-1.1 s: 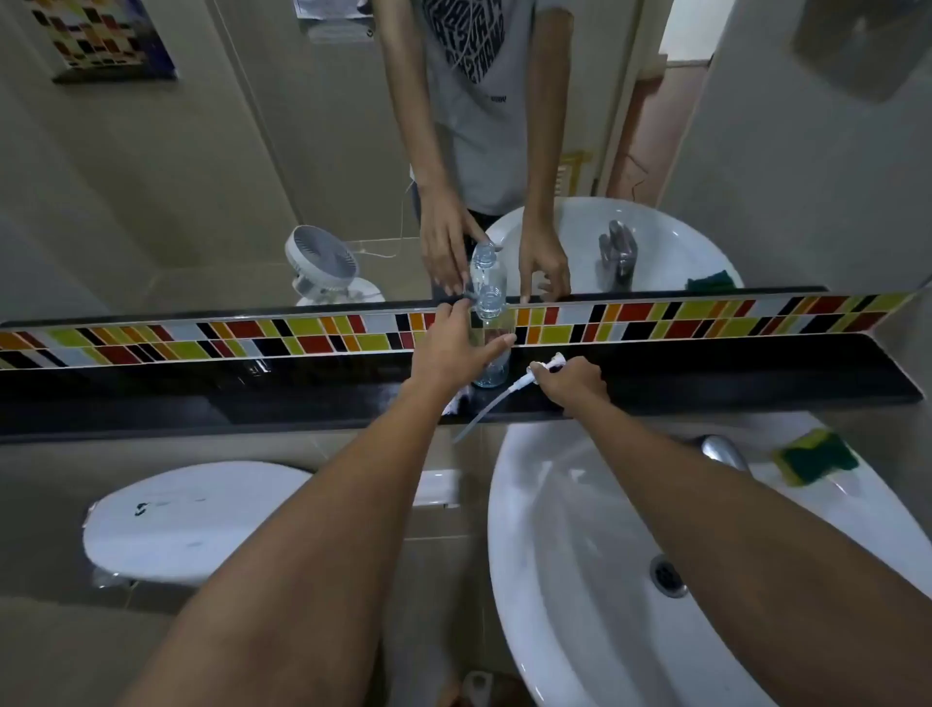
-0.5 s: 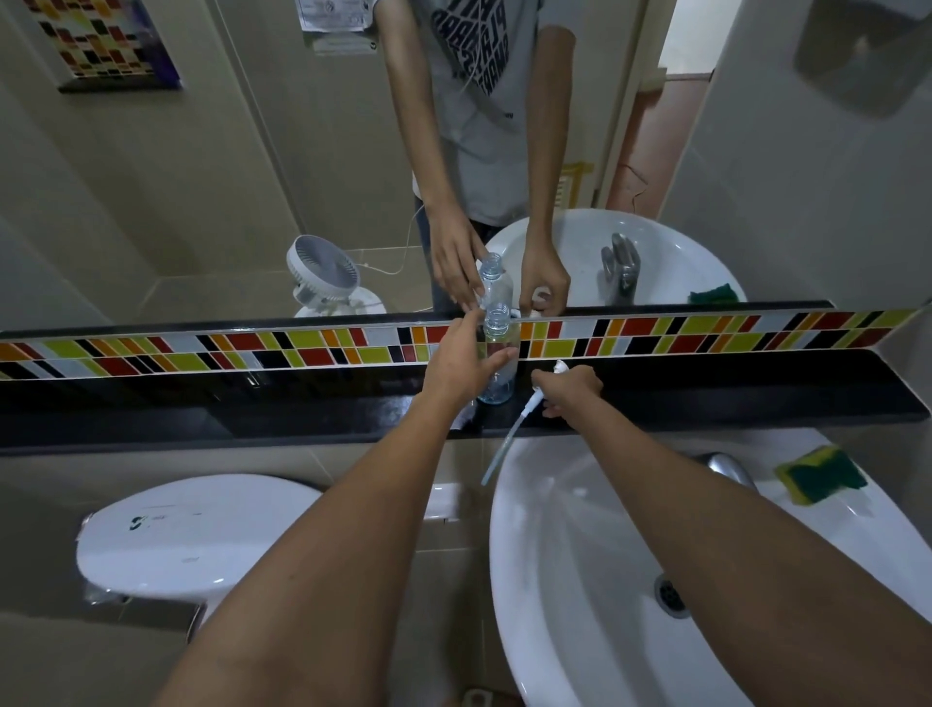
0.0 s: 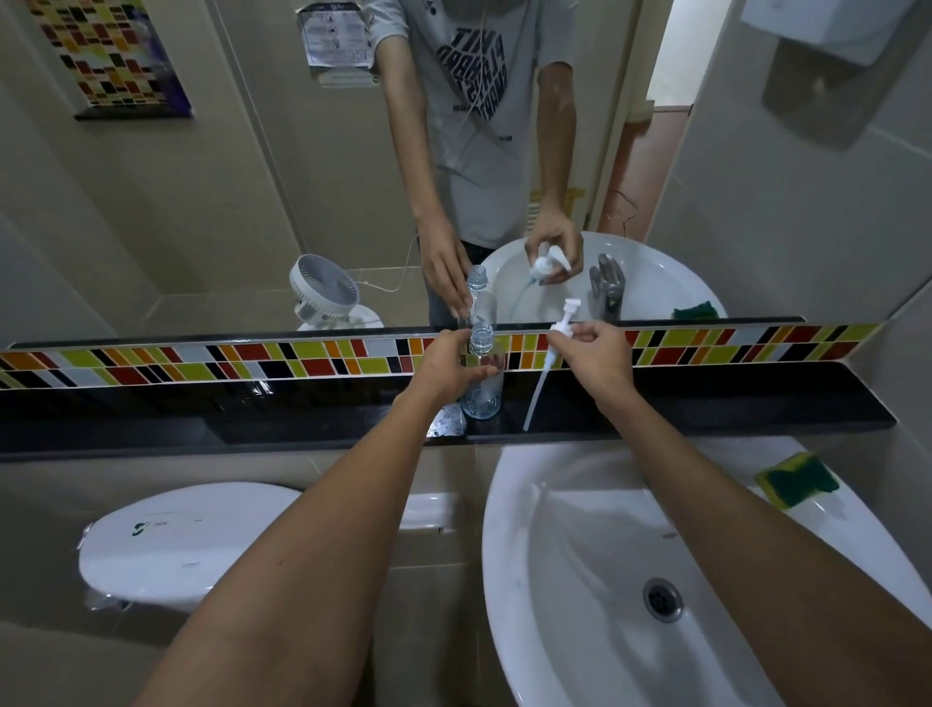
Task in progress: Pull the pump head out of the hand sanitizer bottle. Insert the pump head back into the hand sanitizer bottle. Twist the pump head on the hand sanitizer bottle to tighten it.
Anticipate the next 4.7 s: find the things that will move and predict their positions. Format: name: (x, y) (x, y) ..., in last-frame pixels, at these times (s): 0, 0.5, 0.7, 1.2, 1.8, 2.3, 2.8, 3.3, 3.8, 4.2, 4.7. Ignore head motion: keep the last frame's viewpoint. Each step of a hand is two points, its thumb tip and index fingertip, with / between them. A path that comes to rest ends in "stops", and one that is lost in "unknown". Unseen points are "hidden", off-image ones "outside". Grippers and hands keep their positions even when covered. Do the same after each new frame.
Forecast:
white pump head with dip tube: (559, 334) (552, 208) (526, 207) (490, 291) (482, 324) stops
right hand: (550, 337)/(561, 336) (541, 212)/(557, 203) (518, 215)/(535, 203) (482, 303)/(491, 289) (472, 340)/(486, 323) (470, 347)/(477, 319) (473, 347)/(477, 316) (474, 348)/(475, 320) (478, 347)/(486, 321) (472, 345)/(479, 319) (476, 340)/(478, 319)

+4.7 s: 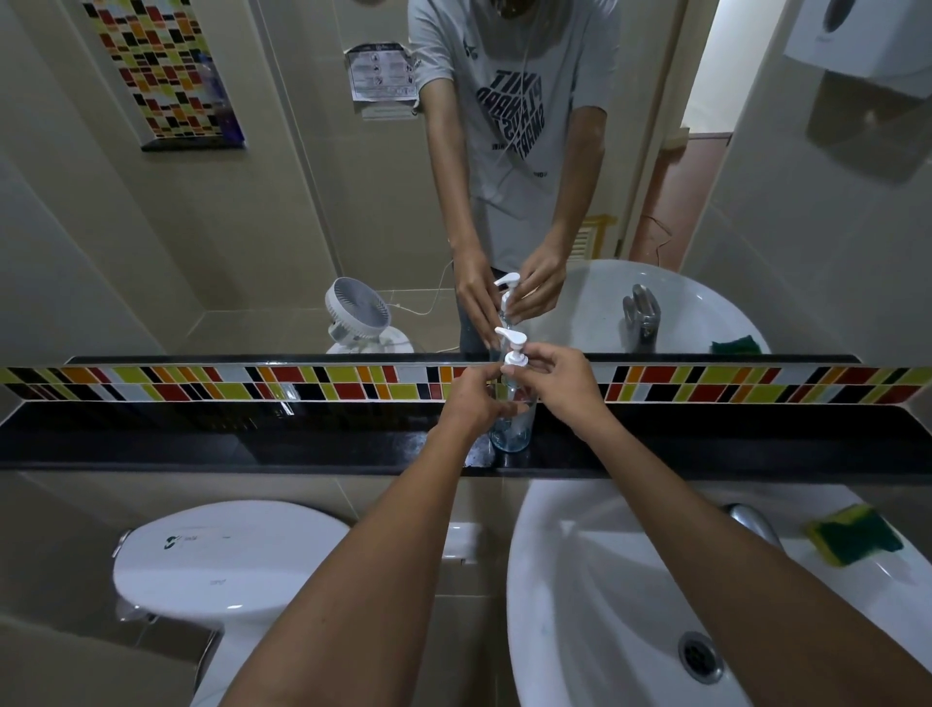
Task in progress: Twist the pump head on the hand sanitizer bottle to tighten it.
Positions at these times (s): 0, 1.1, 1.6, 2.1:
right hand: (508, 372)/(510, 351) (523, 334)/(502, 333) (517, 323)/(506, 326) (517, 326)/(512, 331)

